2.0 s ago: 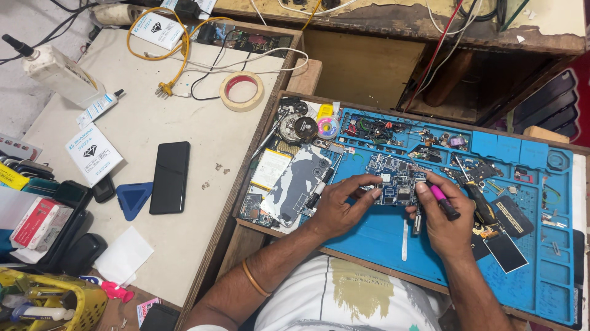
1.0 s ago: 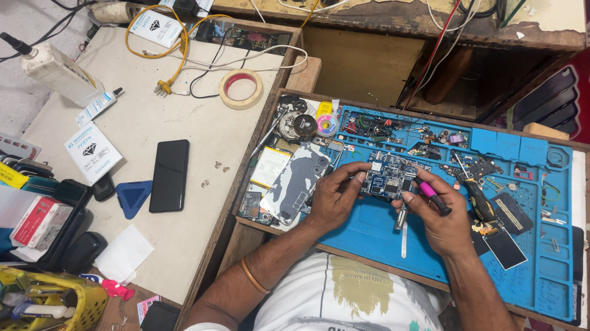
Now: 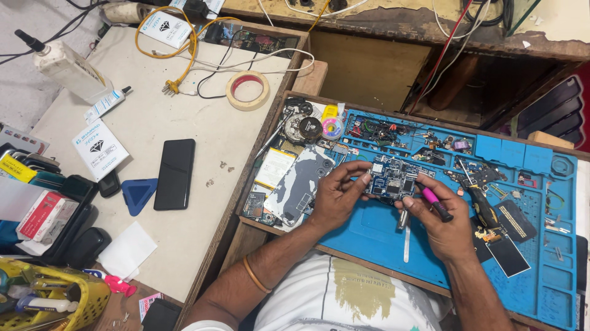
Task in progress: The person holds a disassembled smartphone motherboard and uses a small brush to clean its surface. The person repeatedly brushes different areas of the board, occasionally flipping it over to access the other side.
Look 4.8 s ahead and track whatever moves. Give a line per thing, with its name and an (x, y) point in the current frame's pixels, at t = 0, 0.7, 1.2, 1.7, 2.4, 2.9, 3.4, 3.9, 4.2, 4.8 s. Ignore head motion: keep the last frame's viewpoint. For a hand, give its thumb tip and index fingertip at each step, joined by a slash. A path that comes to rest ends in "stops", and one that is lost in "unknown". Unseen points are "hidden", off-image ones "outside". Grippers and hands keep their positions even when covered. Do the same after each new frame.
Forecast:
small brush tool with pink and black handle: (431, 199) (433, 199) (438, 200) (438, 201) (440, 201) (432, 201) (424, 206) (422, 206) (423, 205) (435, 199)
left hand: (366, 178)/(371, 165) (366, 180)/(371, 166) (371, 186)/(375, 168) (368, 183)/(369, 159) (371, 186)/(374, 164) (365, 182)/(367, 161) (361, 178)/(363, 169) (358, 177)/(358, 172) (358, 176)/(358, 172) (365, 177)/(372, 164)

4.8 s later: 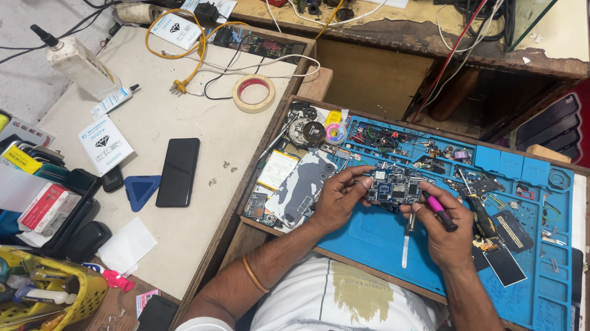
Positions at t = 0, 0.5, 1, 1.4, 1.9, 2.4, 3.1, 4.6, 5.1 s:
left hand: (368, 183)/(375, 170) (369, 183)/(383, 194) (372, 188)/(380, 200) (374, 192)/(381, 203) (378, 196)/(380, 207) (379, 197)/(379, 209) (378, 193)/(379, 204) (374, 189)/(382, 195) (373, 188)/(382, 194)

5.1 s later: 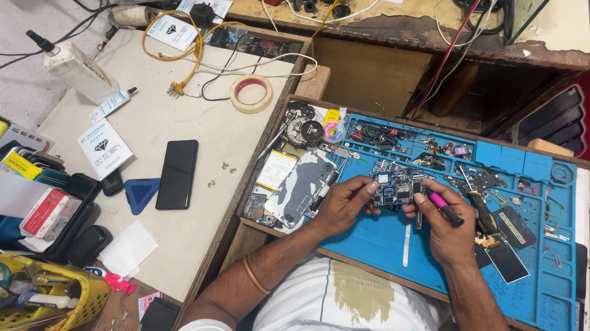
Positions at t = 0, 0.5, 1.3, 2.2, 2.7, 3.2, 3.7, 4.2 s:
left hand: (371, 187)/(381, 192) (376, 191)/(379, 199) (380, 197)/(376, 209) (383, 207)/(370, 216) (384, 208)/(372, 215) (386, 212)/(372, 211) (376, 192)/(381, 196) (371, 186)/(380, 194)

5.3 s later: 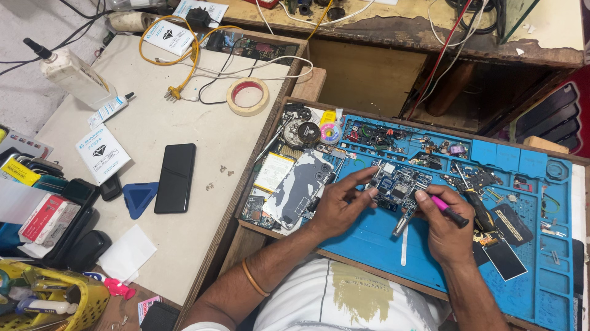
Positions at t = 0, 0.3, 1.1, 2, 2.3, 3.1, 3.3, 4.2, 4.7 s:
blue smartphone motherboard: (396, 186) (397, 185) (399, 192) (394, 198) (394, 198) (390, 202) (390, 202) (401, 188) (398, 187)
left hand: (372, 193)/(376, 168) (381, 202)/(379, 166) (372, 192)/(377, 183) (369, 190)/(376, 195) (369, 192)/(375, 203) (371, 195)/(368, 208) (371, 196)/(367, 207) (382, 207)/(374, 164) (381, 204)/(375, 165)
right hand: (420, 195)/(417, 191) (422, 194)/(420, 190) (424, 195)/(418, 191) (417, 198)/(412, 194) (416, 198)/(410, 194) (412, 202)/(407, 197) (412, 202)/(406, 199) (428, 192)/(422, 188) (423, 196)/(422, 190)

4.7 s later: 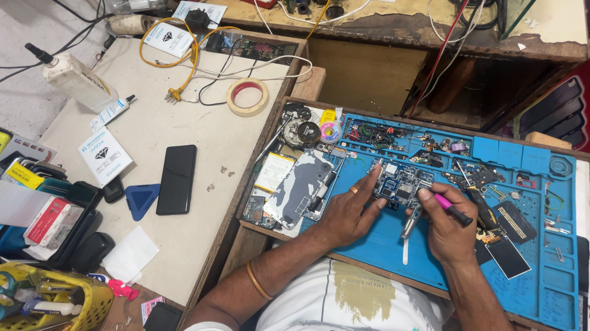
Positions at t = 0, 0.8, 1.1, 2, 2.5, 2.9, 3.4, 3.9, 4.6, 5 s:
blue smartphone motherboard: (399, 186) (399, 191) (398, 191) (396, 191) (395, 190) (402, 187) (402, 188) (401, 189) (404, 198) (403, 202)
left hand: (382, 203)/(376, 164) (389, 213)/(382, 169) (390, 217)/(381, 167) (390, 219)/(377, 164) (390, 219)/(377, 166) (393, 221)/(383, 169) (392, 222)/(385, 171) (392, 226)/(382, 174) (376, 199)/(378, 186) (376, 197)/(387, 200)
right hand: (425, 195)/(424, 188) (418, 199)/(417, 195) (416, 200)/(415, 195) (413, 199)/(411, 194) (414, 199)/(412, 192) (422, 193)/(422, 193) (423, 195)/(424, 193) (418, 197)/(418, 193) stops

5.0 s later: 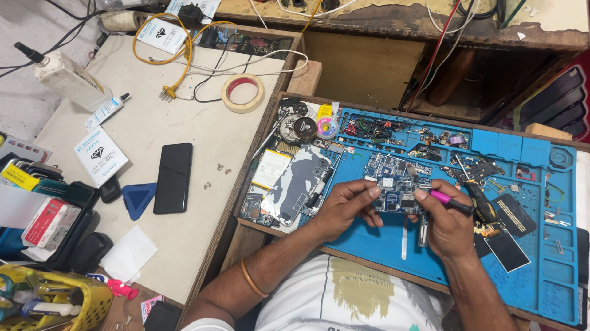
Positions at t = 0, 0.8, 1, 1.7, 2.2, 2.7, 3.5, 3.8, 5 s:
blue smartphone motherboard: (401, 196) (386, 178) (386, 176) (386, 175) (392, 183) (390, 187) (390, 185) (389, 185) (387, 190)
small brush tool with pink and black handle: (443, 199) (435, 201) (436, 201) (434, 202) (441, 199) (438, 200) (434, 201) (430, 203) (425, 212)
left hand: (374, 191)/(386, 194) (355, 175)/(366, 180) (356, 176)/(368, 178) (357, 179)/(357, 156) (363, 188)/(366, 165) (364, 188)/(364, 171) (366, 186)/(369, 175) (366, 183)/(367, 173) (368, 183)/(366, 187)
right hand: (420, 193)/(416, 190) (409, 194)/(408, 184) (410, 193)/(409, 183) (409, 194)/(408, 185) (422, 186)/(419, 179) (417, 188)/(415, 183) (410, 193)/(411, 182) (407, 195)/(409, 184) (404, 202)/(412, 191)

